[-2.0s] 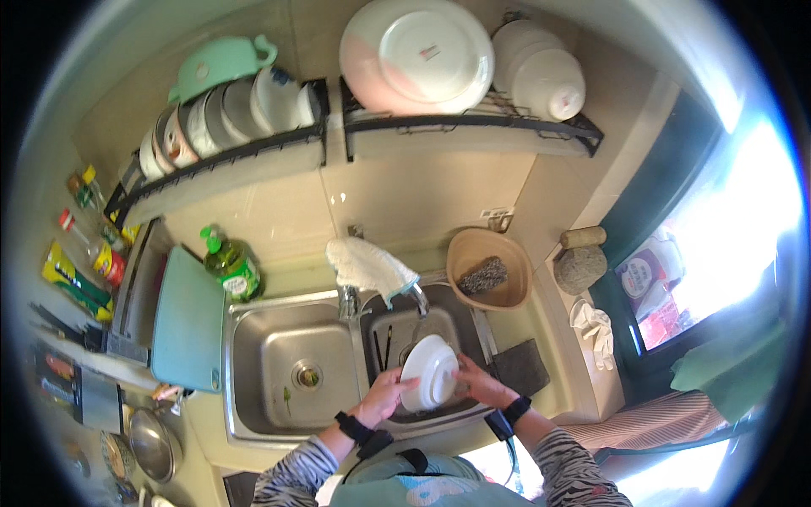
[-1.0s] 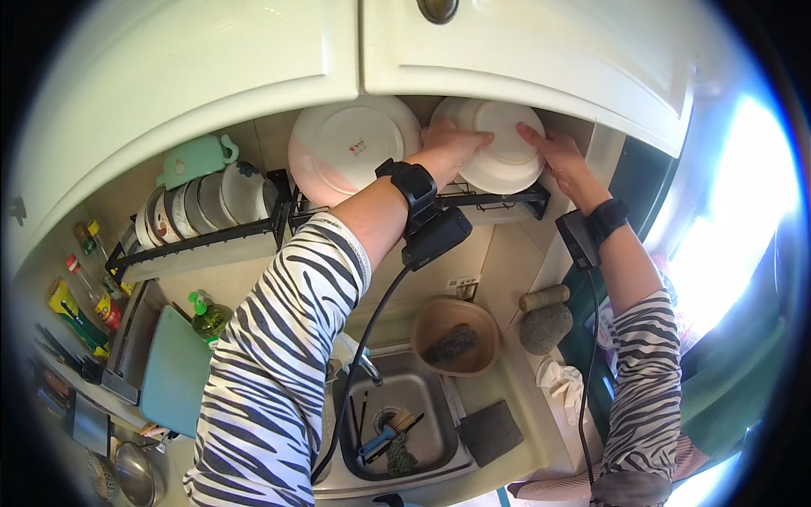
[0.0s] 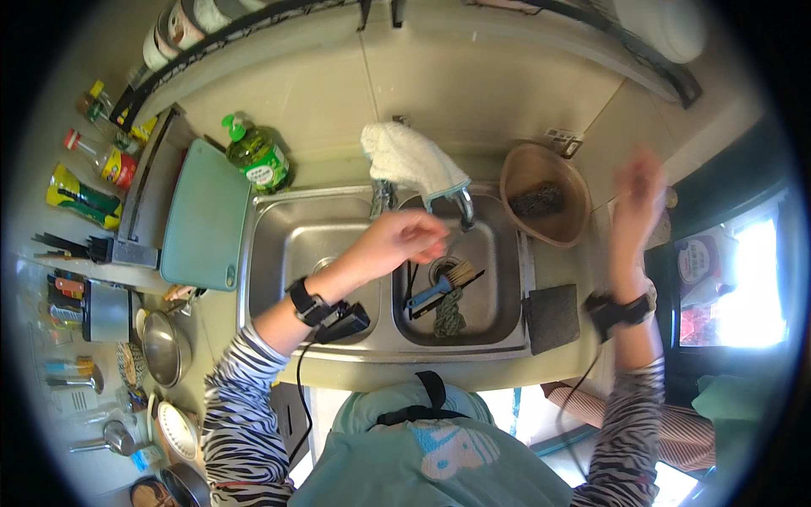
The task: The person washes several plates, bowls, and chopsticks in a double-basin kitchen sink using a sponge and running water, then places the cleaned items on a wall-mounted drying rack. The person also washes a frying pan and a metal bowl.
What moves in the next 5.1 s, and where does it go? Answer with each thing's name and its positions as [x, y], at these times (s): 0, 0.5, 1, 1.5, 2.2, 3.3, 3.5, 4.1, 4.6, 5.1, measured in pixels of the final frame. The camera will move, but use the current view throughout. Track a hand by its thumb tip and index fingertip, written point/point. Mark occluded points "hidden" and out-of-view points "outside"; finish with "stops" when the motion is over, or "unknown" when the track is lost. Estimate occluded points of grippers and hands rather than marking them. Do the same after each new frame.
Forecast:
bunch of black chopsticks: [411, 284] [415, 252] [413, 260] [446, 295] [444, 279] [446, 285] [457, 268] [454, 270] [439, 288] [356, 290]
green patterned dishcloth: [449, 314] [449, 314] [449, 314] [456, 314] [466, 315] [444, 273] [465, 265] [475, 294] [446, 262] [410, 224]
blue-handled dish brush: [440, 288] [435, 296] [452, 249] stops
left hand: [435, 239]/[446, 235] [427, 277]/[424, 270] [430, 291]/[424, 281] [442, 304]/[441, 307] [452, 292]/[456, 298] [451, 282]/[457, 292] [447, 264]/[456, 266] [452, 295]/[451, 295] [442, 294]/[443, 305] [361, 289]/[368, 287]
right hand: [621, 172]/[633, 158] [447, 290]/[442, 288] [450, 317]/[453, 303] [447, 302]/[450, 297] [472, 317]/[472, 307] [448, 288]/[443, 262] [463, 277]/[463, 258] [471, 286]/[473, 278] [460, 246]/[465, 246] [405, 206]/[406, 212]

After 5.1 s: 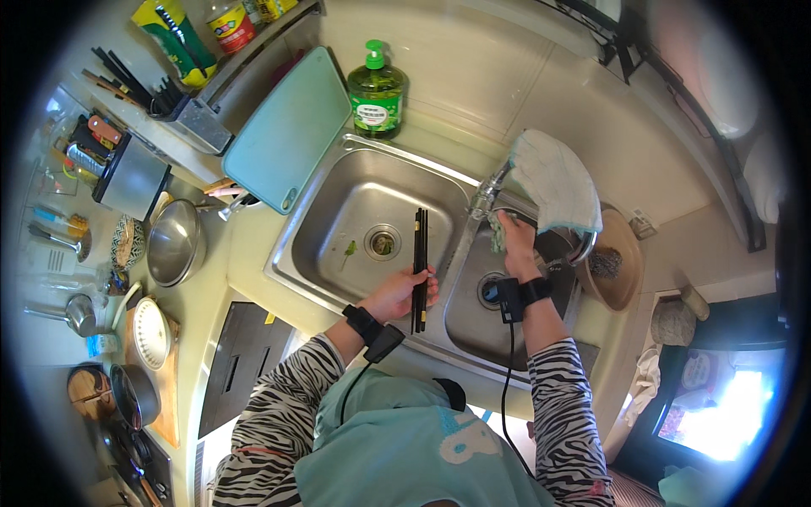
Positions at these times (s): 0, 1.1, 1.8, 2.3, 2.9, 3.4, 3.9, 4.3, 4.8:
bunch of black chopsticks: [419, 270] [431, 255] outside [162, 88] stops
green patterned dishcloth: [498, 232] [434, 321] stops
left hand: [425, 271]/[432, 272] [411, 282]/[415, 294] [355, 270]/[368, 281] [336, 271]/[344, 278] [351, 237]/[353, 234] [403, 251]/[404, 253] [370, 247]/[376, 246] [371, 250]/[376, 251] [367, 256]/[371, 256]
right hand: [498, 213]/[495, 218] [420, 289]/[430, 276] unknown

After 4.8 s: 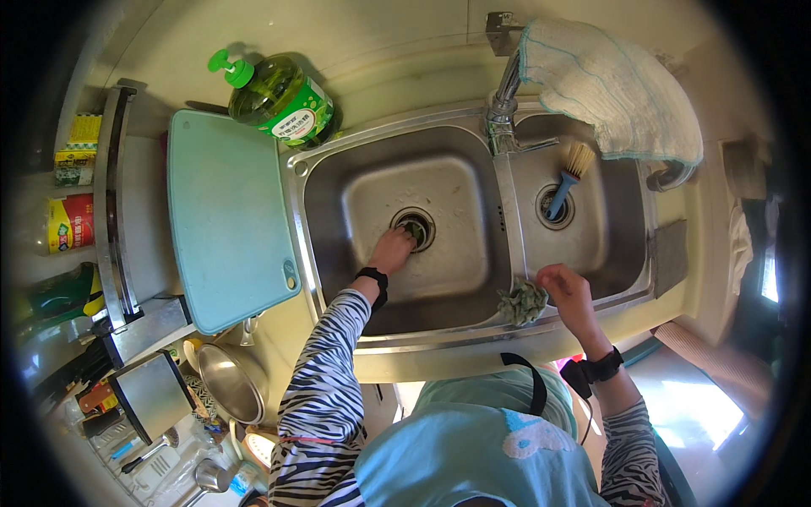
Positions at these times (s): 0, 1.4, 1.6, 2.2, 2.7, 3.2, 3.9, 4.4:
metal drain strainer: [412, 229] [558, 365] [539, 356] [532, 356] [553, 369] [590, 359] [404, 228] [411, 228]
left hand: [404, 249]/[408, 246] [406, 267]/[398, 249] [393, 261]/[381, 244] [391, 262]/[379, 246] [419, 275]/[410, 259] [497, 326]/[497, 313] [388, 226]/[386, 224] [446, 245]/[443, 232]
right hand: [544, 281]/[542, 275] [561, 369]/[556, 370] [544, 360]/[539, 363] [537, 362]/[530, 363] [547, 376]/[548, 377] [586, 387]/[596, 378] [556, 294]/[556, 278] [641, 214]/[673, 180]

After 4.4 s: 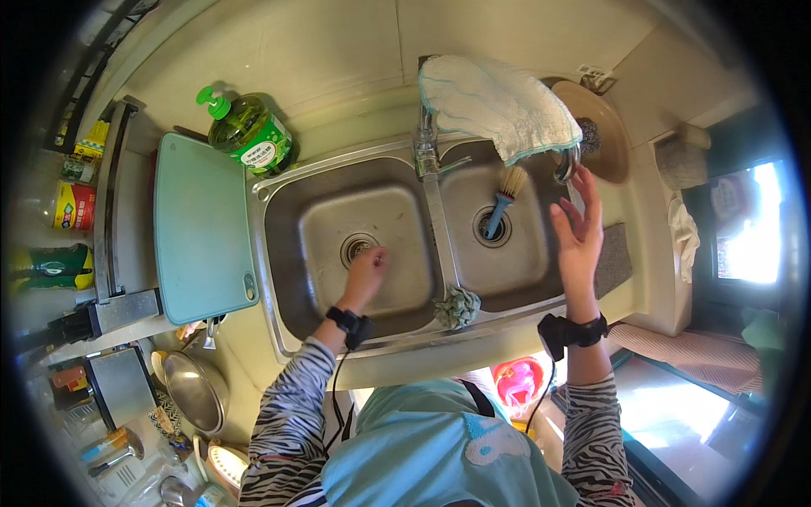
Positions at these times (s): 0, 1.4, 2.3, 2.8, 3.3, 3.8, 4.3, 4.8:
green patterned dishcloth: [457, 307] [552, 279] [286, 348] [458, 301] [444, 179] [457, 303] [459, 307] [461, 311]
white bowl with patterned rim: [228, 469] [228, 469] [228, 469] [228, 469] [228, 469] [235, 479] [247, 484] [307, 457]
left hand: [388, 263]/[387, 253] [363, 335]/[362, 327] [274, 400]/[273, 393] [286, 392]/[284, 384] [296, 437]/[297, 430] [263, 478]/[269, 461] [282, 480]/[271, 473] [312, 425]/[324, 407]
right hand: [554, 212]/[582, 177] [544, 278]/[543, 262] [298, 365]/[280, 355] [464, 308]/[454, 286] [447, 186]/[437, 171] [463, 286]/[449, 265] [377, 345]/[354, 329] [365, 413]/[336, 418]

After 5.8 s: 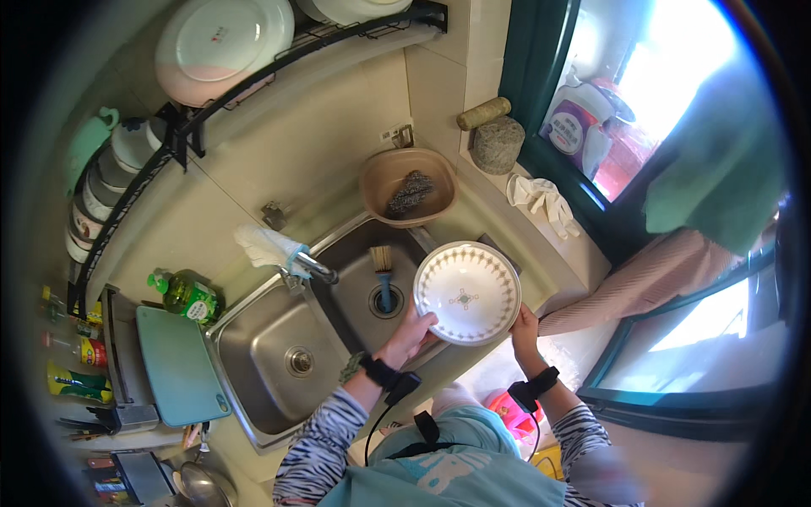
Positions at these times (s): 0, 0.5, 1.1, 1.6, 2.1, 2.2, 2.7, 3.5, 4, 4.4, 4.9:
chrome swivel faucet: [314, 266] [314, 266] hidden hidden hidden hidden [330, 247] [224, 330] stops
white bowl with patterned rim: [466, 293] [485, 268] hidden hidden hidden hidden [482, 268] stops
black cooking pot: outside outside outside outside outside outside [270, 461] [291, 365] [302, 363] [295, 364] [295, 364]
metal ladle with dark red handle: outside outside outside outside outside outside [290, 479] [292, 387] [304, 391] [287, 385] [272, 393]
steel wool scrubber: [409, 194] [409, 194] [409, 194] [409, 194] [409, 194] [409, 194] [409, 194] [409, 194] [430, 183] [421, 172] [308, 351]
left hand: [434, 322]/[430, 294] [468, 284]/[456, 271] outside outside outside outside [298, 504]/[297, 497] [287, 397]/[284, 390] [299, 395]/[297, 389] [290, 403]/[294, 397] [293, 408]/[299, 409]
right hand: [514, 304]/[508, 293] [521, 291]/[521, 280] [439, 317]/[437, 324] [327, 402]/[333, 409] [358, 388]/[362, 397] [362, 380]/[366, 391] [362, 257]/[360, 244] [351, 244]/[345, 238] [420, 188]/[427, 180] [422, 164]/[422, 167] [310, 354]/[307, 342]

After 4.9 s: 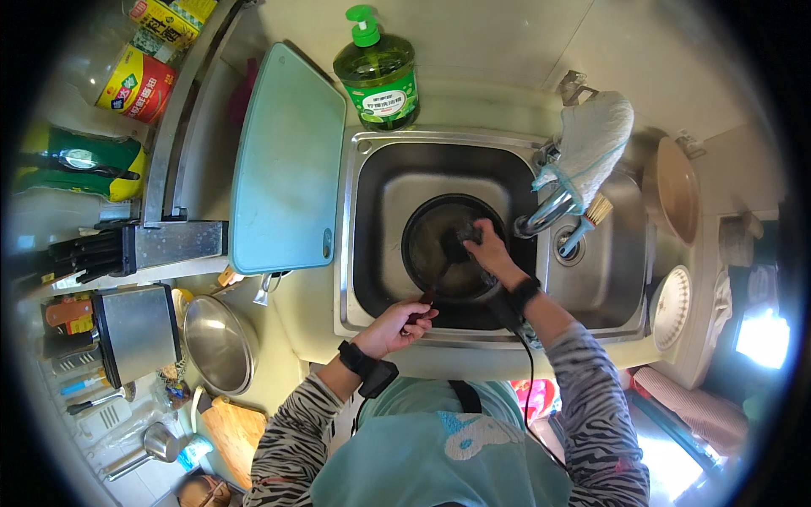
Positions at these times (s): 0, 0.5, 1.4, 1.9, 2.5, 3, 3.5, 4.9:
black cooking pot: [454, 248] [454, 248] [454, 248] [454, 248] [454, 248] [454, 248] [454, 248] [467, 257]
metal ladle with dark red handle: [435, 284] [425, 279] [414, 266] [419, 269] [423, 272] [430, 284] [523, 289] [573, 292]
steel wool scrubber: [466, 236] [463, 232] [461, 245] [440, 259] [454, 235] [470, 239] [451, 268] [433, 272]
left hand: [426, 303]/[430, 305] [420, 297]/[420, 301] [414, 296]/[414, 281] [410, 307]/[415, 280] [403, 311]/[405, 287] [394, 331]/[394, 307] [461, 340]/[470, 300] [417, 247]/[415, 247]
right hand: [470, 243]/[474, 227] [465, 248]/[459, 233] [466, 254]/[468, 238] [445, 270]/[439, 253] [453, 243]/[452, 227] [467, 233]/[471, 228] [461, 257]/[457, 257] [436, 283]/[438, 275]

